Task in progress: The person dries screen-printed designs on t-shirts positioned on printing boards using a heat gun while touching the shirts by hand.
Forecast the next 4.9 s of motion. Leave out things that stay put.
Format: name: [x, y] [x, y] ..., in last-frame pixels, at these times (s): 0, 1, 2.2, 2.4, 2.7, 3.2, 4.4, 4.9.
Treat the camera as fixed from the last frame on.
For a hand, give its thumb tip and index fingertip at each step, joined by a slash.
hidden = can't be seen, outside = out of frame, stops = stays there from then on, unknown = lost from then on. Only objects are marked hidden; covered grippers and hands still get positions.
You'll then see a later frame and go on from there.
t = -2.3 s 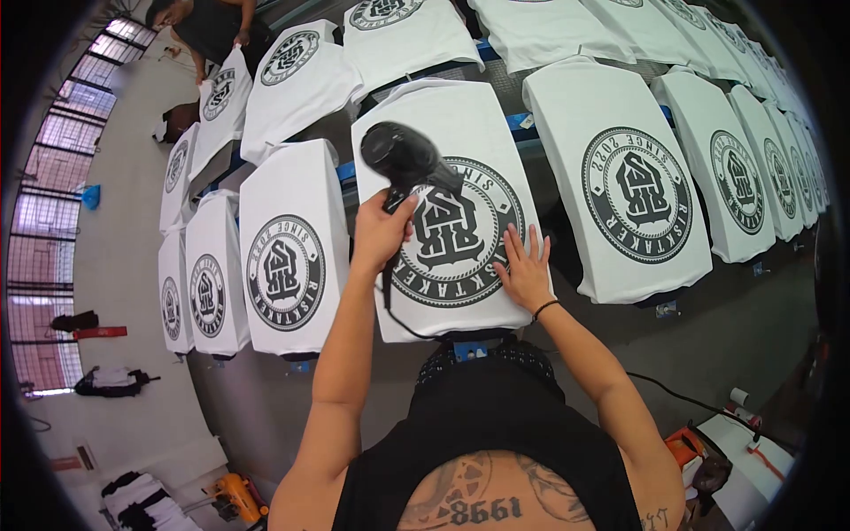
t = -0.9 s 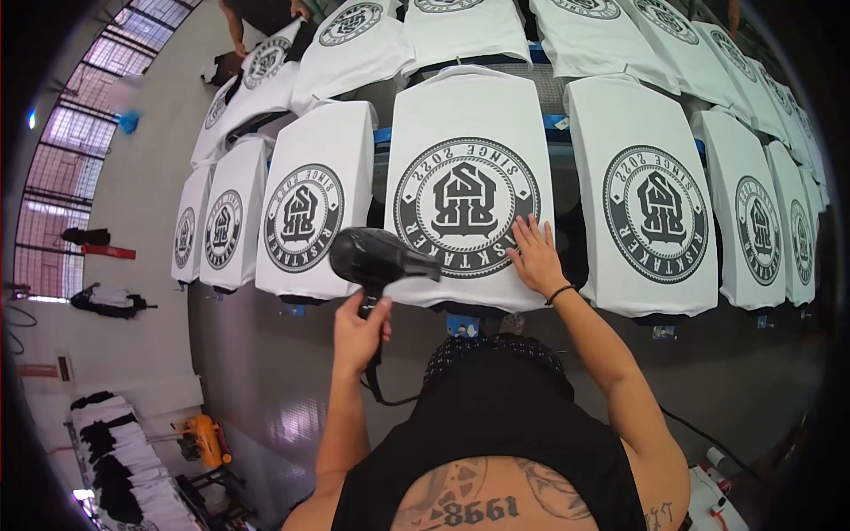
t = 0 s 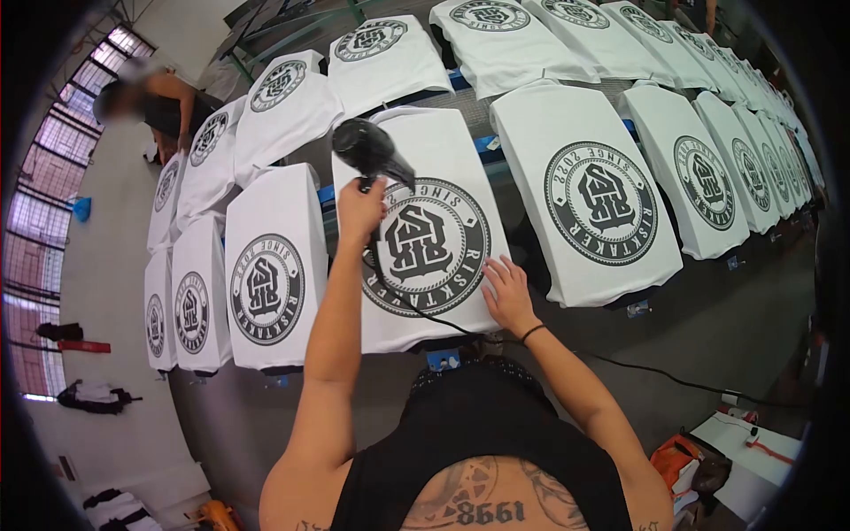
black hair-dryer-style heat gun: [368, 151] [504, 244] [630, 208] [652, 206] [672, 187] [678, 150] [668, 207] [600, 209]
left hand: [384, 179]/[380, 191] [519, 282]/[507, 287] [643, 245]/[626, 246] [665, 241]/[644, 235] [683, 221]/[665, 219] [683, 182]/[673, 186] [681, 243]/[662, 238] [623, 246]/[605, 246]
right hand: [485, 288]/[484, 266] [560, 295]/[556, 286] [662, 241]/[667, 229] [665, 244]/[672, 230] [783, 232]/[777, 215] unknown

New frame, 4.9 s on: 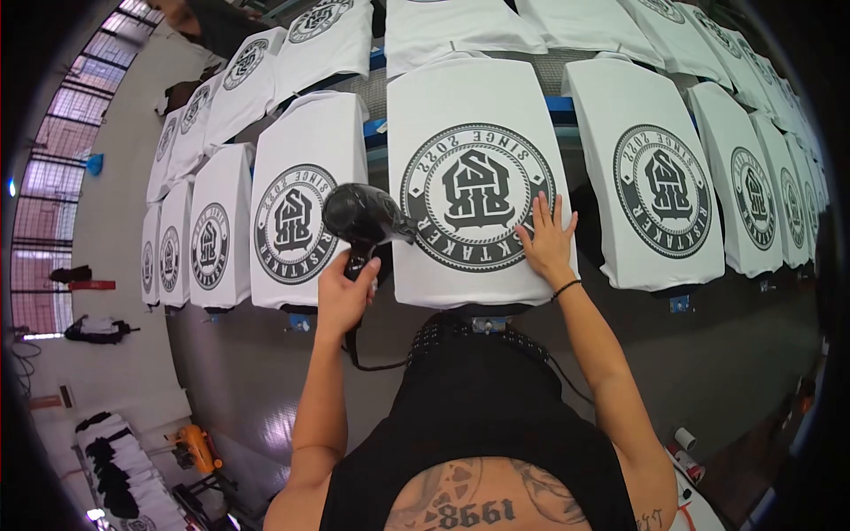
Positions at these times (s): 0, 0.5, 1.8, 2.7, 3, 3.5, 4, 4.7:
black hair-dryer-style heat gun: [364, 219] [361, 168] [543, 149] [446, 155] [390, 153] [446, 109] [447, 152] [380, 206]
left hand: [380, 261]/[374, 256] [372, 206]/[368, 213] [541, 195]/[527, 192] [436, 198]/[432, 195] [389, 194]/[387, 190] [438, 146]/[434, 147] [451, 196]/[443, 193] [401, 244]/[391, 246]

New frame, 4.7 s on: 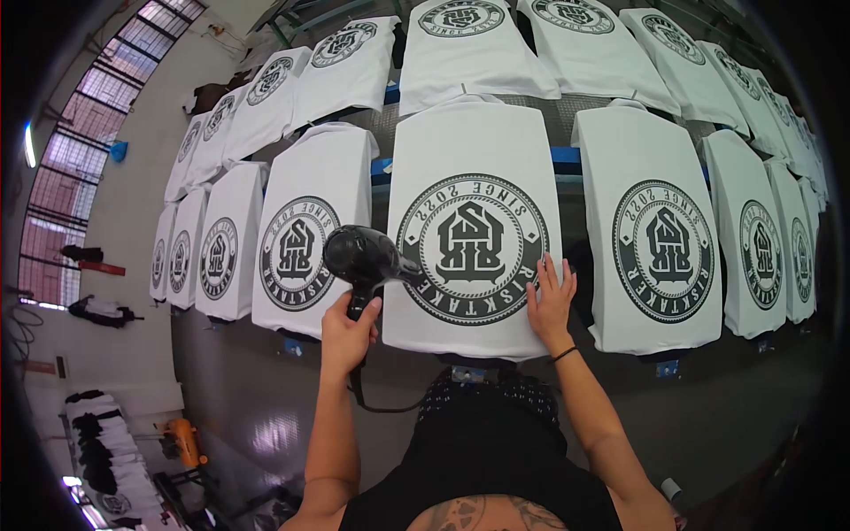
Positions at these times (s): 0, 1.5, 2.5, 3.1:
black hair-dryer-style heat gun: [365, 262] [526, 160] [344, 289] [469, 286]
left hand: [380, 301]/[373, 299] [520, 202]/[509, 198] [363, 325]/[361, 332] [481, 335]/[473, 327]
right hand: [532, 287]/[541, 262] [518, 285]/[538, 256] [511, 284]/[530, 252] [547, 304]/[548, 282]

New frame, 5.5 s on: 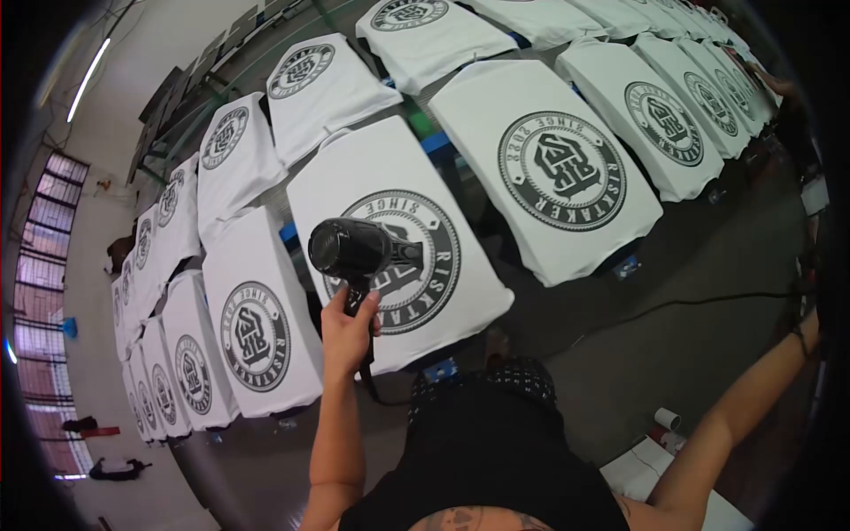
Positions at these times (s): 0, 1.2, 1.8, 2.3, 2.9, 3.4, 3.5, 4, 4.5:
black hair-dryer-style heat gun: [356, 252] [316, 314] [263, 299] [268, 302] [282, 311] [290, 312] [293, 321] [272, 305] [326, 318]
left hand: [379, 284]/[376, 290] [335, 349]/[333, 343] [280, 333]/[281, 331] [287, 335]/[287, 332] [304, 336]/[306, 343] [310, 344]/[311, 351] [309, 350]/[308, 354] [290, 337]/[288, 332] [338, 355]/[335, 344]

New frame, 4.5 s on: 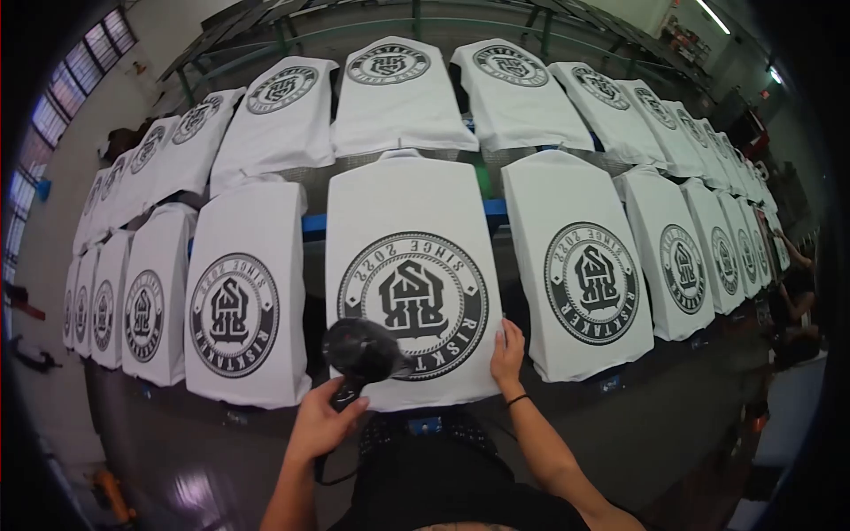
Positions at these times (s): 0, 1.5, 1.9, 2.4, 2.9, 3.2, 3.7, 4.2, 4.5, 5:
black hair-dryer-style heat gun: [361, 354] [342, 307] [383, 234] [395, 319] [478, 272] [458, 223] [343, 230] [295, 245] [351, 198] [429, 204]
left hand: [368, 400]/[358, 382] [359, 350]/[351, 351] [391, 277]/[382, 282] [410, 365]/[395, 356] [488, 319]/[466, 310] [469, 267]/[454, 269] [361, 267]/[353, 280] [313, 281]/[306, 284] [361, 238]/[353, 244] [426, 244]/[415, 242]
right hand: [498, 334]/[504, 321] [479, 339]/[490, 316] [490, 361]/[507, 339] [490, 340]/[506, 318] [503, 346]/[508, 326] [488, 342]/[496, 320] [463, 329]/[475, 301] stops

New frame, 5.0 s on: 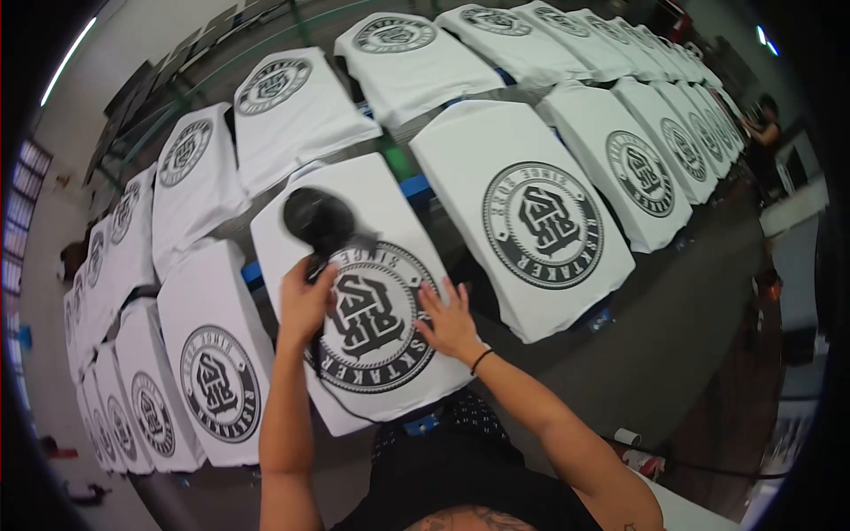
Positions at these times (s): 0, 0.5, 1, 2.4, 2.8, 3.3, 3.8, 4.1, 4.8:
black hair-dryer-style heat gun: [323, 224] [259, 387] [363, 394] [289, 407] [375, 297] [292, 238] [269, 374] [314, 421] [420, 289]
left hand: [332, 266]/[326, 266] [287, 414]/[287, 421] [394, 428]/[387, 427] [324, 437]/[322, 434] [401, 340]/[388, 336] [322, 266]/[320, 277] [304, 390]/[307, 399] [356, 436]/[357, 441] [451, 324]/[445, 334]
right hand: [416, 324]/[422, 291] [417, 337]/[420, 297] [445, 342]/[439, 316] [418, 335]/[420, 299] [443, 325]/[440, 298] [429, 327]/[418, 291] [431, 337]/[415, 301] [437, 343]/[422, 310] [569, 317]/[569, 314]

